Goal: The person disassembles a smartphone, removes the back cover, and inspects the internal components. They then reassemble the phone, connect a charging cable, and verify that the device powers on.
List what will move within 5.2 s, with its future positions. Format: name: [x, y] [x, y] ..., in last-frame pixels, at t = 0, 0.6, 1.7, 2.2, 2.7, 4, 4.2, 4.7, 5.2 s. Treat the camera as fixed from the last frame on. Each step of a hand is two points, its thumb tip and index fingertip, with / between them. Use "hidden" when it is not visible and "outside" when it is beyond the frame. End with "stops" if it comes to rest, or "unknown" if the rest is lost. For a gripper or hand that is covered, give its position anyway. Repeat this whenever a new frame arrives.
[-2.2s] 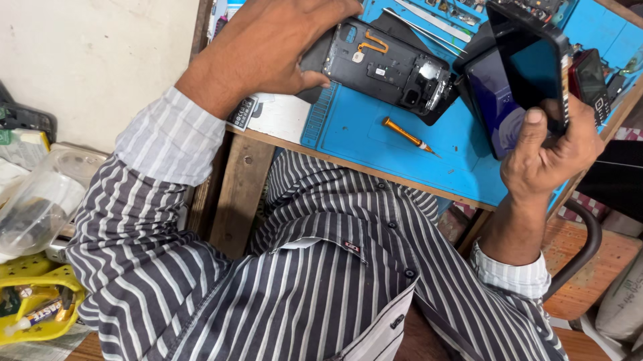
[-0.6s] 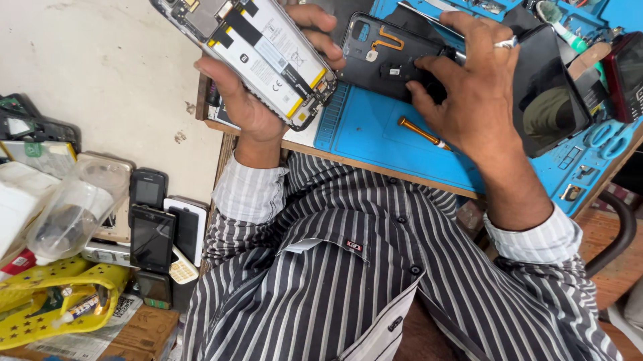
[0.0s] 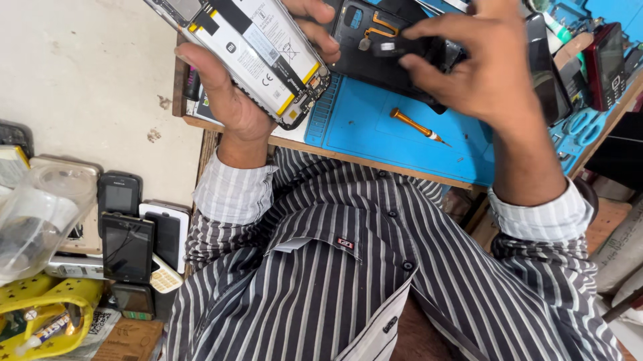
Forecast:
opened smartphone with exposed battery: [251, 48] [262, 44] [266, 45] [295, 51] [278, 34] [283, 83] [284, 73] [326, 55] [344, 56]
black motherboard cover with camera window: hidden [454, 82] [401, 49] [402, 47] [427, 45] stops
left hand: [179, 68]/[296, 15] [191, 60]/[308, 17] [185, 59]/[311, 22] [213, 56]/[340, 39] [202, 52]/[312, 8] [226, 130]/[311, 36] [233, 119]/[316, 31] [297, 91]/[361, 12] [353, 88]/[375, 19]
right hand: [416, 64]/[423, 33] [456, 92]/[460, 73] [427, 36]/[425, 19] [438, 50]/[429, 26] [484, 118]/[491, 111] [474, 123]/[485, 125] [477, 127]/[488, 124] [485, 118]/[493, 116] [514, 78]/[530, 65]

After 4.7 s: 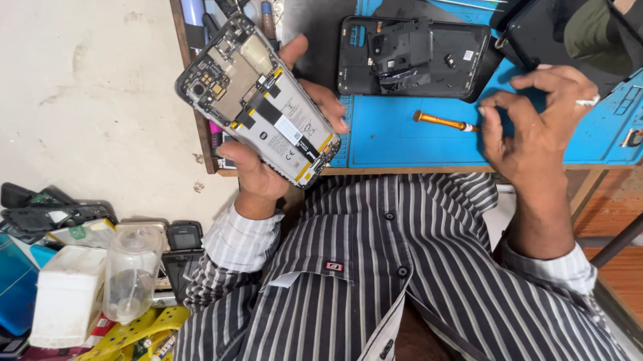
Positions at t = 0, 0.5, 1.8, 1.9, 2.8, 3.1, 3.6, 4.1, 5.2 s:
opened smartphone with exposed battery: [258, 102] [277, 97] [287, 90] [303, 92] [320, 126] [329, 130] [330, 132] [335, 130] [301, 103]
black motherboard cover with camera window: [401, 47] [401, 47] [414, 71] [426, 74] [394, 78] stops
left hand: [223, 154]/[297, 40] [275, 142]/[317, 41] [259, 118]/[322, 33] [324, 148]/[328, 43] [295, 130]/[348, 100] [315, 138]/[354, 103] [320, 144]/[356, 109] [326, 151]/[357, 108] [283, 132]/[324, 69]
right hand: [481, 106]/[492, 103] [494, 67]/[509, 50] [441, 63]/[444, 53] [439, 66]/[451, 51] [409, 85]/[424, 72] [402, 82]/[395, 93] [393, 97]/[389, 103] [395, 99]/[397, 102] [465, 139]/[503, 99]

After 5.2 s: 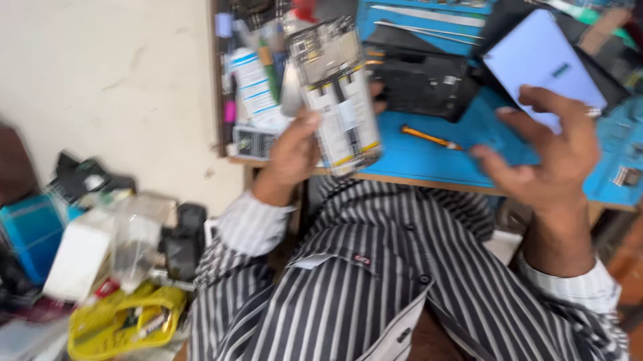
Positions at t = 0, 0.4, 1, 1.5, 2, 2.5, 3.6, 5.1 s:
opened smartphone with exposed battery: [335, 97] [354, 81] [355, 82] [361, 86] stops
left hand: [319, 116]/[356, 74] [356, 127]/[353, 61] [332, 57]/[346, 53] [331, 59]/[346, 59] [334, 62]/[348, 52] [335, 57]/[349, 53] [302, 62]/[345, 68] [342, 65]/[354, 54]
right hand: [474, 144]/[506, 108] [366, 162]/[387, 76] [391, 141]/[406, 79] [412, 133]/[415, 86] [407, 126]/[414, 85] stops

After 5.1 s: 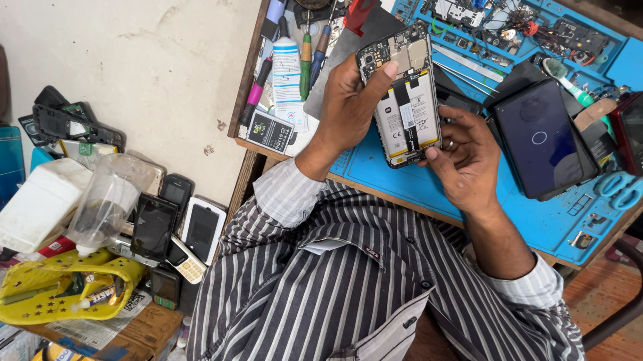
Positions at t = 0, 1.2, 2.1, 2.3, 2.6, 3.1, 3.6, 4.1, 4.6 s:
opened smartphone with exposed battery: [400, 97] [446, 115] [432, 109] [435, 109] [420, 109] [412, 117] [406, 110] [409, 109] [413, 112]
left hand: [392, 70]/[403, 62] [408, 84]/[423, 53] [396, 71]/[406, 46] [398, 73]/[411, 48] [414, 94]/[411, 39] [415, 101]/[400, 48] [422, 100]/[397, 59] [423, 98]/[399, 59] [427, 98]/[401, 68]
right hand: [430, 146]/[446, 109] [506, 141]/[432, 99] [493, 120]/[415, 102] [487, 133]/[407, 111] [434, 162]/[416, 87] [443, 125]/[431, 109] [431, 116]/[428, 112] [433, 113]/[432, 108] [440, 112]/[438, 109]

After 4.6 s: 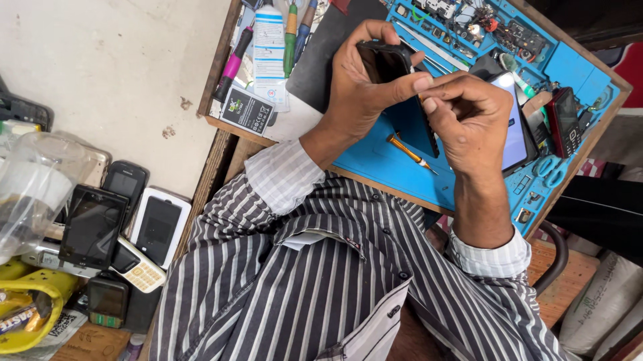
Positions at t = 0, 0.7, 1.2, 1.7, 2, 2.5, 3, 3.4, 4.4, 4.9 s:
opened smartphone with exposed battery: [404, 95] [409, 94] [409, 72] [417, 73] [419, 76] stops
left hand: [422, 80]/[395, 49] [421, 79]/[395, 44] [382, 37]/[386, 20] [391, 52]/[400, 16] [397, 52]/[406, 16] [393, 52]/[400, 19] [401, 58]/[408, 22] [412, 63]/[413, 20] [406, 61]/[411, 19] [405, 59]/[409, 20]
right hand: [428, 97]/[426, 93] [432, 106]/[432, 96] [444, 123]/[443, 110] [463, 123]/[446, 109] [461, 124]/[444, 112] [456, 126]/[441, 116] [455, 124]/[435, 115] [462, 125]/[441, 104] [461, 126]/[443, 115] [461, 127]/[444, 110]

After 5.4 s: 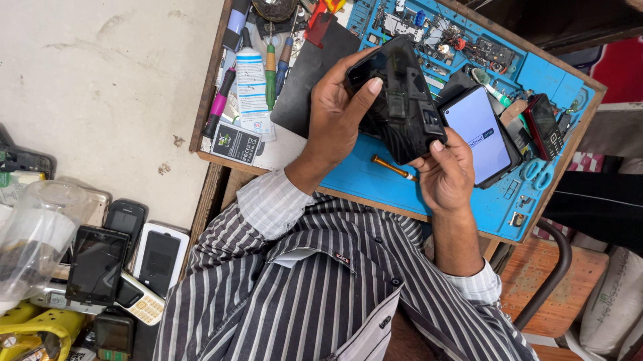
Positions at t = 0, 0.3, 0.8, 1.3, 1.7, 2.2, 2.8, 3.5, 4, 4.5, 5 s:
opened smartphone with exposed battery: [397, 99] [397, 101] [396, 101] [394, 99] [398, 98] [405, 112] [355, 96] stops
left hand: [378, 84]/[380, 50] [377, 82]/[379, 52] [370, 76]/[370, 49] [368, 73]/[369, 46] [378, 80]/[377, 50] [373, 91]/[356, 31] [293, 72]/[381, 40] [300, 73]/[390, 47] [299, 75]/[386, 42] [302, 77]/[387, 47] [303, 80]/[386, 44]
right hand: [437, 141]/[423, 134] [438, 145]/[424, 135] [472, 140]/[430, 139] [454, 145]/[424, 136] [434, 144]/[423, 136] [424, 155]/[434, 141] [386, 156]/[407, 155] [386, 155]/[396, 148] [389, 149]/[394, 151] [386, 154]/[387, 155] [386, 155]/[391, 159]

